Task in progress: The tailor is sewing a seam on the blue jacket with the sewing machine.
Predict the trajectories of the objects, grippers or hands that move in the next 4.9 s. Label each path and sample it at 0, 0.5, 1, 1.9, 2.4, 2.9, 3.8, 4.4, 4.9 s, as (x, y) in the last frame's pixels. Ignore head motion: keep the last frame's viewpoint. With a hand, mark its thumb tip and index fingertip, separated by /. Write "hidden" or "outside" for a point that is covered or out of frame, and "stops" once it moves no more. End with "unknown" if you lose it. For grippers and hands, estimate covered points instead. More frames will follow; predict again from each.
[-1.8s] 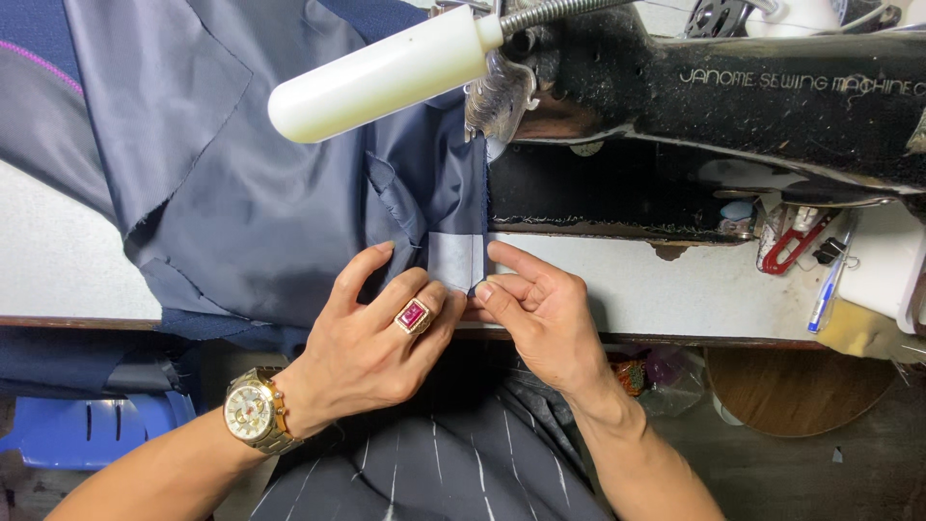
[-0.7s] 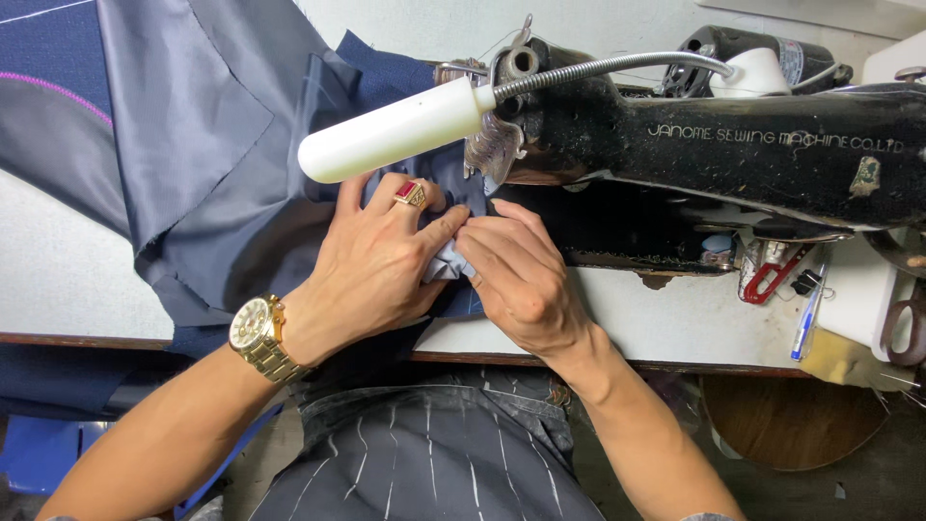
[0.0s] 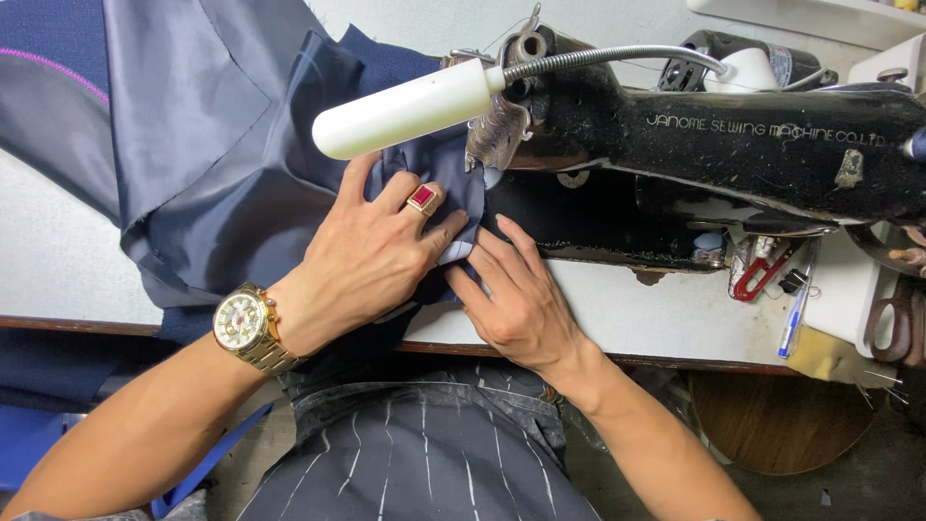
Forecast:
blue jacket with satin lining: (263, 185) (257, 186) (256, 187) (268, 187) (269, 186) (269, 188) (256, 180) (259, 175) (247, 175)
left hand: (441, 241)/(462, 217) (444, 255)/(455, 217) (435, 265)/(456, 226) (417, 267)/(463, 231) (418, 275)/(465, 230) (414, 269)/(462, 231) (444, 258)/(444, 232) (450, 261)/(452, 246) (449, 264)/(451, 247)
right hand: (470, 278)/(459, 277) (480, 281)/(482, 282) (491, 279)/(480, 276) (480, 290)/(477, 290) (481, 286)/(482, 293) (478, 290)/(478, 289) (469, 281)/(481, 291) (462, 293)/(477, 286) (511, 91)/(484, 59)

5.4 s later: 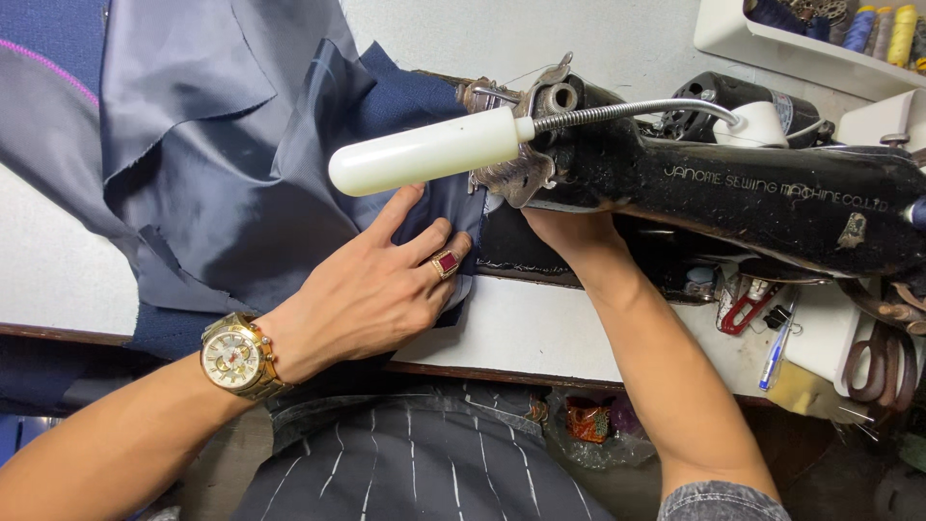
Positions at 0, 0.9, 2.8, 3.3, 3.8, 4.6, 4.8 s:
blue jacket with satin lining: (258, 191) (264, 192) (264, 179) (256, 181) (271, 193) (273, 199) (274, 200)
left hand: (451, 288)/(453, 269) (455, 284)/(447, 270) (452, 259)/(447, 248) (447, 254)/(444, 243) (446, 274)/(455, 237) (447, 270)/(470, 244) (455, 268)/(469, 248)
right hand: (489, 166)/(522, 106) (500, 202)/(502, 174) (518, 165)/(519, 112) unknown

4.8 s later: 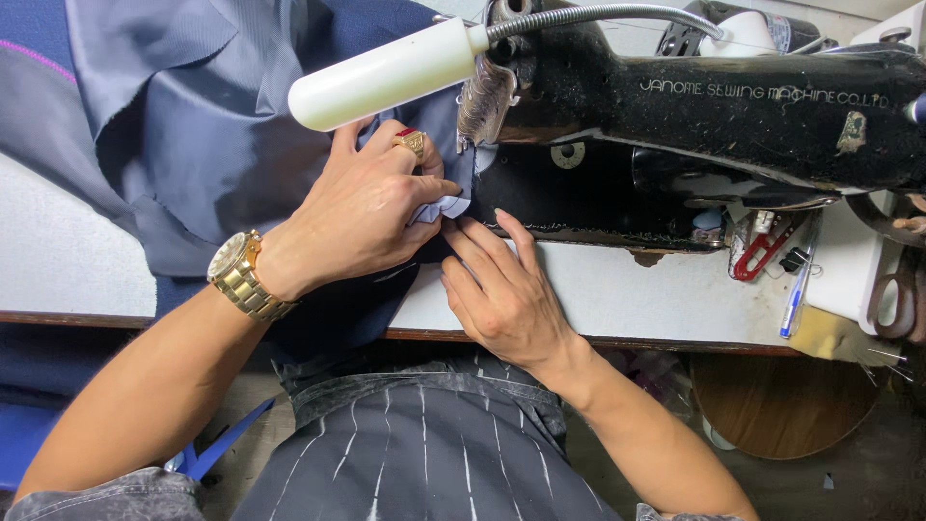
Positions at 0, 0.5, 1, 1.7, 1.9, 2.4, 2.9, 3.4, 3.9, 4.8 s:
blue jacket with satin lining: (253, 162) (255, 161) (247, 160) (249, 154) (250, 154) (253, 150) (244, 143) (246, 145) (247, 151) (271, 149)
left hand: (442, 222)/(455, 202) (444, 209)/(427, 214) (441, 214)/(445, 201) (436, 215)/(445, 183) (435, 210)/(449, 180) (435, 191)/(447, 170) (438, 185)/(443, 170) (420, 253)/(428, 182) (396, 229)/(396, 240) (422, 244)/(421, 251)
right hand: (452, 277)/(455, 276) (455, 274)/(456, 279) (505, 176)/(511, 137) (486, 147)/(480, 121) (492, 143)/(480, 127) (485, 133)/(475, 106) (486, 135)/(481, 101) (524, 178)/(515, 153) (468, 253)/(475, 234) (462, 237)/(474, 222)

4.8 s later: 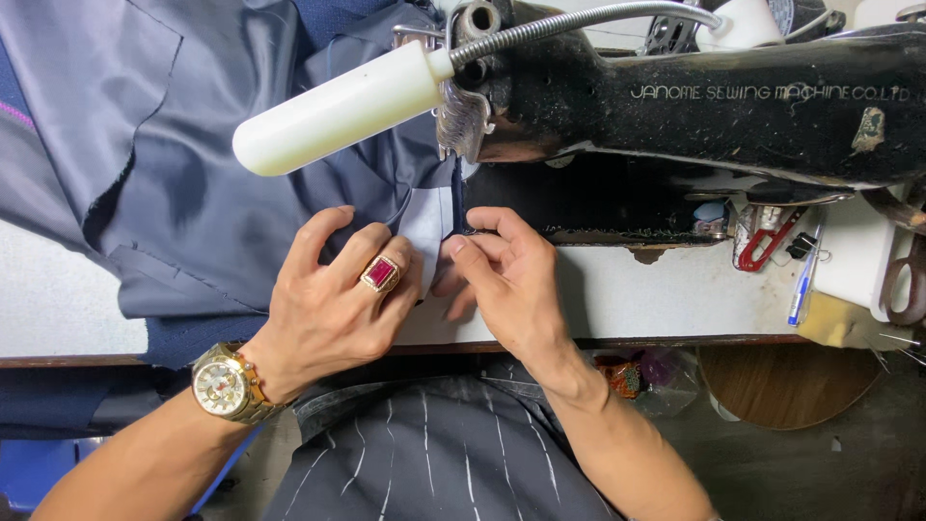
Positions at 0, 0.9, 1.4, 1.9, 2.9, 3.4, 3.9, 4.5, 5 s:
blue jacket with satin lining: (239, 177) (231, 180) (240, 177) (216, 196) (231, 189) (238, 188) (227, 186) (223, 183) (230, 186)
left hand: (409, 270)/(410, 274) (416, 253)/(421, 256) (422, 253)/(429, 257) (399, 242)/(406, 249) (415, 236)/(426, 240) (428, 240)/(425, 238) (420, 227)/(433, 213) (415, 223)/(418, 215) (402, 238)/(433, 215)
right hand: (453, 250)/(466, 230) (453, 253)/(468, 237) (438, 240)/(462, 225) (479, 239)/(499, 229) (456, 283)/(455, 285) (455, 288)/(447, 283) (463, 237)/(450, 241) (458, 228)/(449, 215) (465, 229)/(459, 228)

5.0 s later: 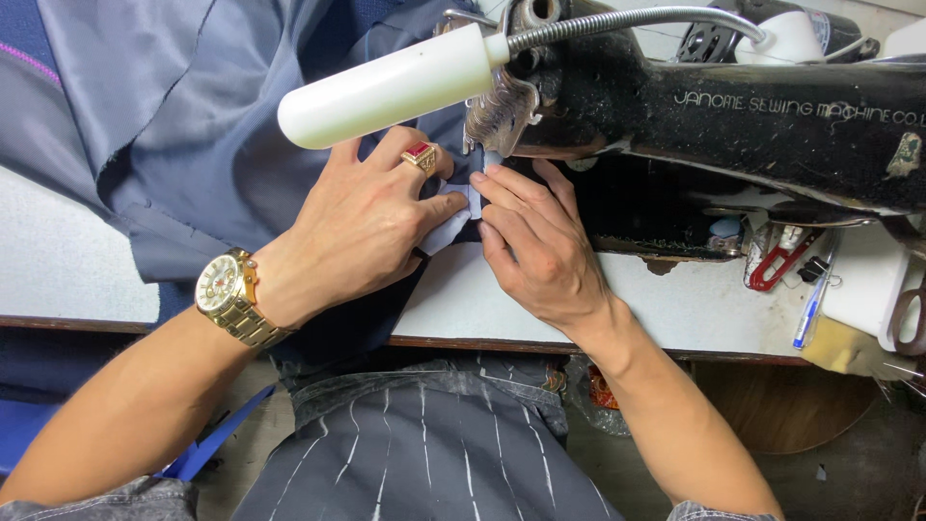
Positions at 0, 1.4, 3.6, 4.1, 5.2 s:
left hand: (422, 226)/(455, 206) (441, 208)/(452, 188) (440, 220)/(459, 184) (440, 226)/(464, 189) (440, 224)/(466, 189)
right hand: (488, 222)/(481, 220) (474, 225)/(481, 220) (503, 136)/(527, 79) (497, 151)/(493, 114) outside

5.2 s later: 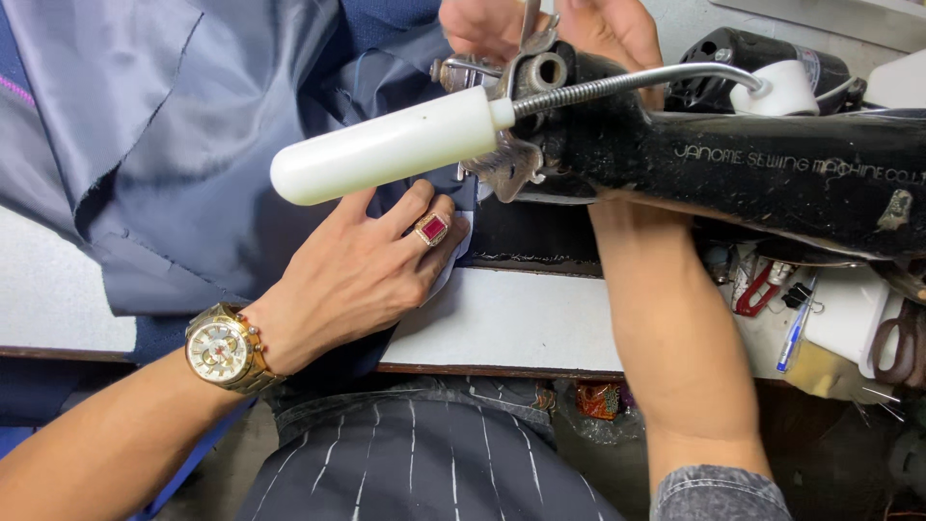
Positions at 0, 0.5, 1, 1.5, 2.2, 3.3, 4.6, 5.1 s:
blue jacket with satin lining: (243, 179) (232, 183) (220, 188) (229, 186) (240, 178) (230, 164) (247, 172) (244, 177)
left hand: (435, 252)/(461, 217) (435, 249)/(460, 214) (439, 252)/(450, 225) (437, 250)/(458, 216) (433, 239)/(460, 205) (402, 170)/(450, 164) (424, 251)/(450, 214) (425, 228)/(413, 230)
right hand: outside/(543, 19) (496, 173)/(490, 159) (580, 36)/(548, 83) (486, 186)/(483, 135) (498, 173)/(493, 160) (490, 150)/(489, 95) (498, 249)/(490, 242) (490, 263)/(485, 262)

